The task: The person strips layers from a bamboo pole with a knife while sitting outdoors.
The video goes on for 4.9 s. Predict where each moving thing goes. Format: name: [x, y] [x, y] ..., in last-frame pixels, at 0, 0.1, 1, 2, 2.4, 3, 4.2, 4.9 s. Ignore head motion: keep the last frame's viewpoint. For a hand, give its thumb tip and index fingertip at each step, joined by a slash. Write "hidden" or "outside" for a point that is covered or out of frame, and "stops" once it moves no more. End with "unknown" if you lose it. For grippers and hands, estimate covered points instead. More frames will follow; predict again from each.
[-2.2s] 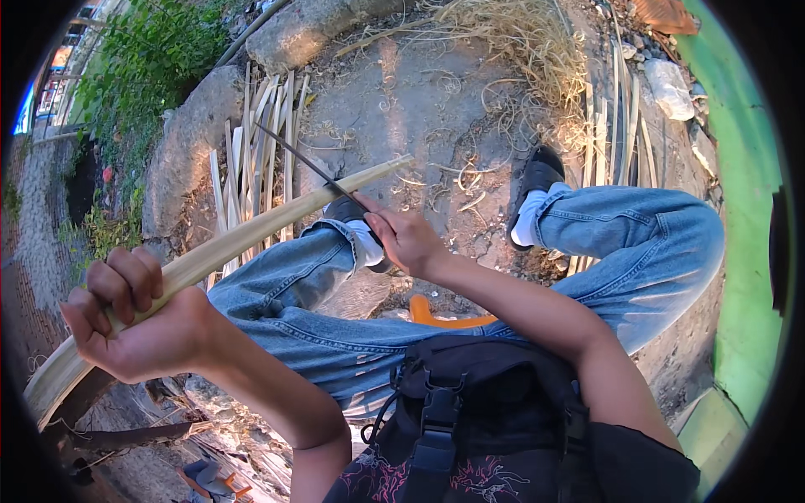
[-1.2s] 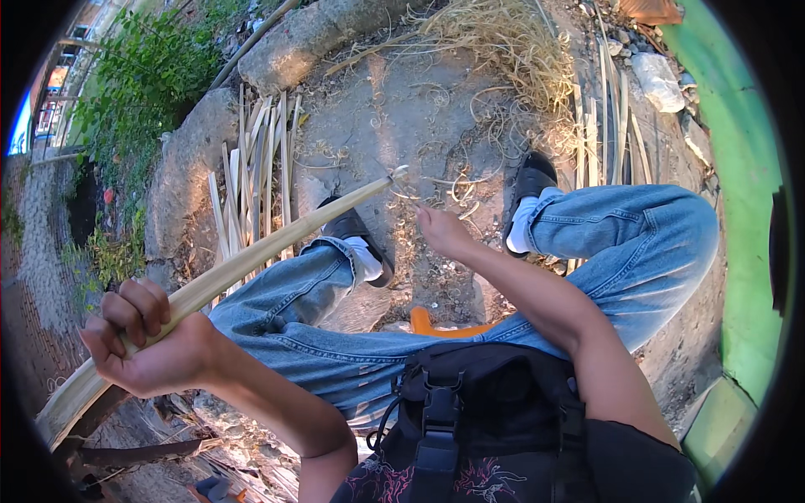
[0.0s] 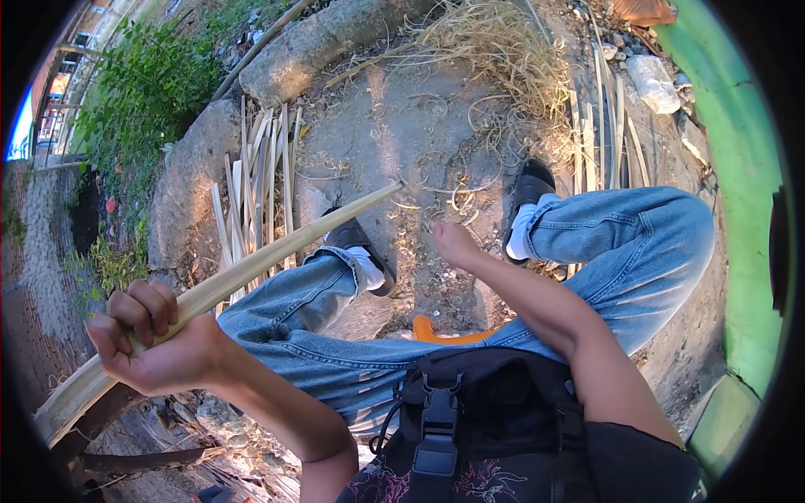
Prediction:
long bamboo strip: [237, 275] [232, 278] [221, 278] [221, 269] [224, 262] [225, 265] [210, 276] [210, 262]
long dark-bladed knife: [421, 207] [363, 199] [341, 214] [401, 206] [357, 202] [412, 199] [387, 193] [428, 197]
left hand: [84, 320]/[128, 345] [86, 326]/[129, 351] [87, 400]/[112, 328] [80, 394]/[109, 322] [72, 393]/[104, 314] [76, 385]/[112, 312] [84, 379]/[118, 319] [72, 364]/[111, 306]
right hand: [420, 218]/[419, 216] [393, 222]/[392, 213] [379, 233]/[377, 221] [407, 224]/[404, 218] [394, 229]/[387, 212] [421, 218]/[419, 211] [413, 215]/[413, 209] [431, 220]/[431, 212]

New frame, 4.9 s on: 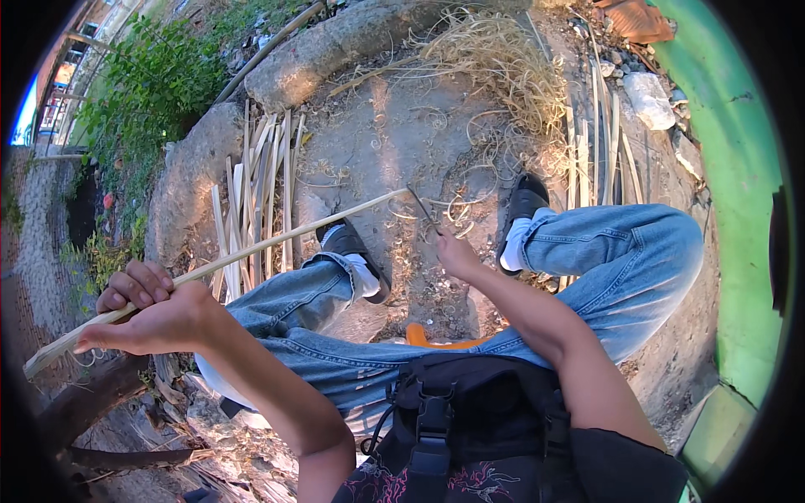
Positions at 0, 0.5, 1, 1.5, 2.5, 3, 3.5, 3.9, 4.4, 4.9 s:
long bamboo strip: [220, 263] [215, 264] [202, 267] [191, 272] [223, 155] [237, 164] [346, 64] [365, 54] [298, 62] [314, 79]
long dark-bladed knife: [425, 213] [411, 218] [399, 210] [418, 221] [366, 166] [376, 158] [408, 124] [423, 119] [413, 122] [413, 133]
left hand: [75, 353]/[119, 299] [74, 347]/[121, 294] [77, 350]/[119, 299] [81, 336]/[121, 290] [107, 258]/[175, 208] [50, 247]/[66, 189] [198, 106]/[219, 98] unknown
right hand: [427, 234]/[428, 227] [419, 227]/[417, 220] [415, 238]/[414, 229] [423, 234]/[423, 225] [368, 241]/[387, 169] [371, 231]/[383, 175] [387, 199]/[405, 154] [401, 191]/[420, 156] [395, 195]/[415, 163] [391, 203]/[412, 159]

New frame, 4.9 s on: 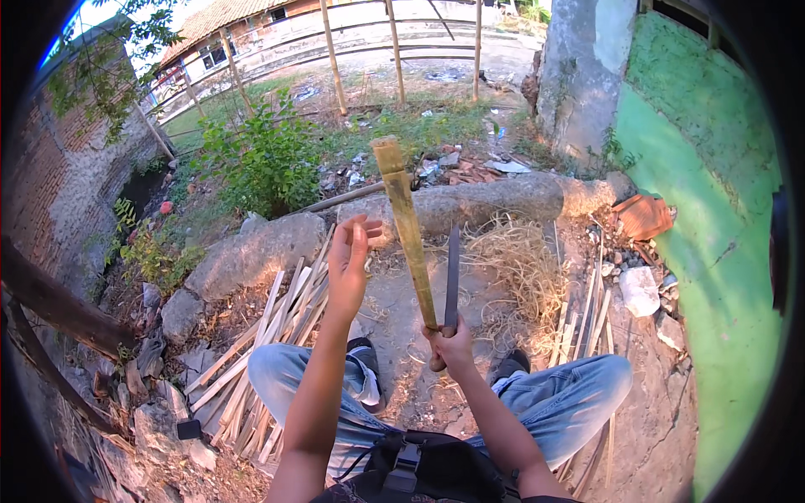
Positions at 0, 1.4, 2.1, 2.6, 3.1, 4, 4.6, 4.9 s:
long bamboo strip: [410, 239] [299, 306] [302, 302] [306, 305] [301, 302] [298, 300] [306, 300] [306, 300]
long dark-bladed knife: [452, 292] [402, 348] [414, 354] [430, 364] [417, 357] [356, 325] [344, 325] [366, 334]
left hand: [370, 228]/[362, 213] [204, 265]/[237, 280] [201, 264]/[236, 271] [202, 264]/[235, 271] [196, 260]/[233, 272] [207, 262]/[239, 271] [215, 264]/[247, 278] [200, 285]/[245, 275]
right hand: [425, 327]/[445, 309] [418, 368]/[417, 365] [424, 365]/[421, 362] [432, 367]/[431, 374] [424, 368]/[419, 374] [379, 363]/[378, 349] [385, 366]/[381, 354] [398, 368]/[397, 361]

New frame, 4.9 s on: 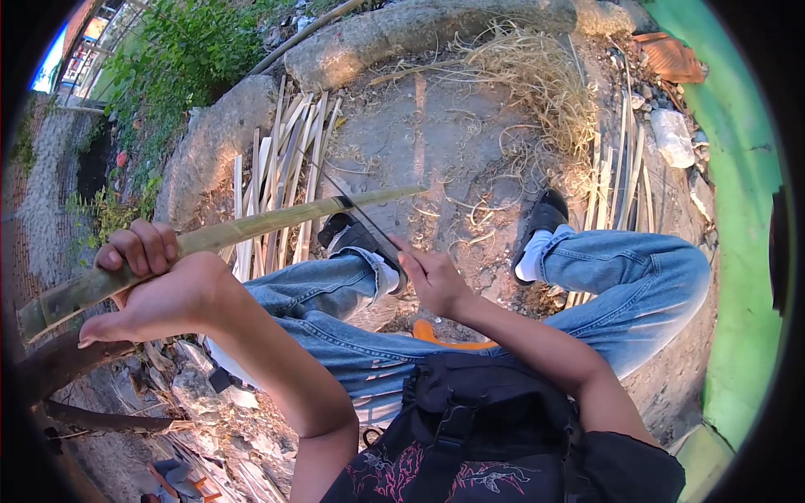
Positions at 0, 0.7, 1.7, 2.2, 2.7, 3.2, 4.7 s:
long bamboo strip: [229, 233] [237, 218] [248, 225] stops
long dark-bladed knife: [358, 211] [380, 206] [405, 210] [334, 205] [382, 204] [431, 210] [366, 200]
left hand: [78, 333]/[118, 262] [70, 274]/[115, 239] [71, 277]/[119, 253] [66, 279]/[116, 256] [65, 286]/[115, 255] [67, 276]/[118, 248] [74, 299]/[119, 243]
right hand: [413, 250]/[410, 236] [412, 240]/[406, 226] [420, 228]/[416, 219] [388, 246]/[380, 224] [408, 244]/[402, 217] [435, 229]/[435, 212] [403, 231]/[397, 216]

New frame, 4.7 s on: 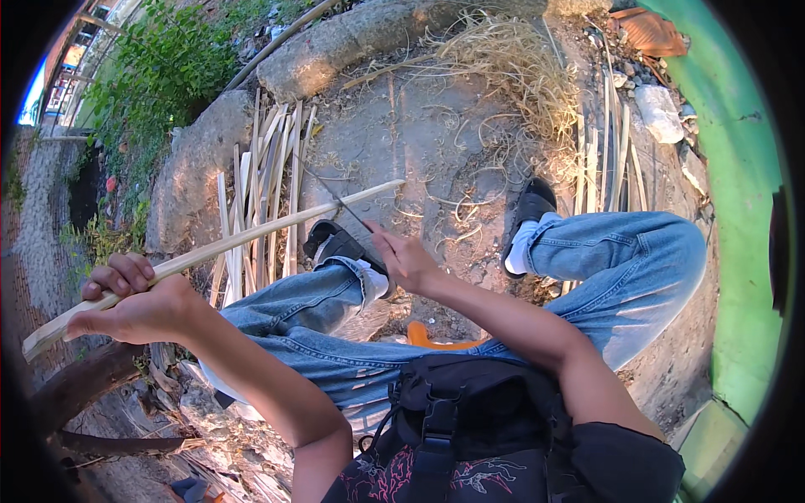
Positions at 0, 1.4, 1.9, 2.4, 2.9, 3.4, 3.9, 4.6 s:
long bamboo strip: [216, 248] [202, 235] [167, 235] [163, 245] [197, 283] [212, 277] [216, 268] [218, 271]
long dark-bladed knife: [343, 206] [409, 228] [391, 230] [359, 179] [278, 221] [329, 211] [287, 216] [331, 211]
left hand: [67, 338]/[101, 280] [60, 298]/[99, 273] [60, 298]/[93, 243] [63, 287]/[106, 254] [51, 342]/[99, 341] [50, 348]/[102, 351] [43, 340]/[97, 351] [42, 337]/[96, 349]
right hand: [383, 235]/[377, 220] [412, 231]/[410, 227] [407, 235]/[404, 227] [395, 211]/[391, 183] [352, 277]/[335, 241] [373, 264]/[360, 234] [371, 267]/[359, 236] [374, 259]/[365, 230]

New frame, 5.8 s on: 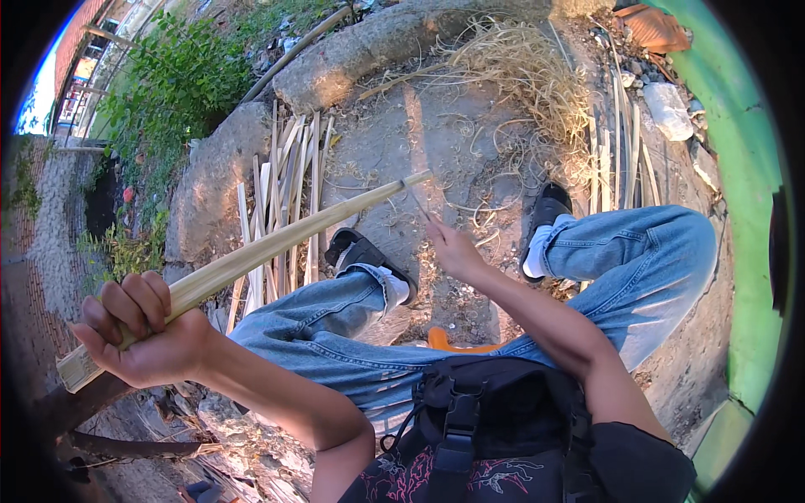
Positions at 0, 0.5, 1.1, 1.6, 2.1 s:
long bamboo strip: [252, 255] [242, 263] [209, 315] [287, 459] outside
long dark-bladed knife: [418, 204] [333, 210] [345, 216] [281, 362] [335, 366]
left hand: [71, 326]/[116, 336] [67, 362]/[120, 341] [82, 440]/[77, 371] outside outside
right hand: [424, 226]/[423, 211] [388, 255]/[381, 227] [394, 255]/[385, 226] [389, 408]/[359, 359] [435, 417]/[407, 368]

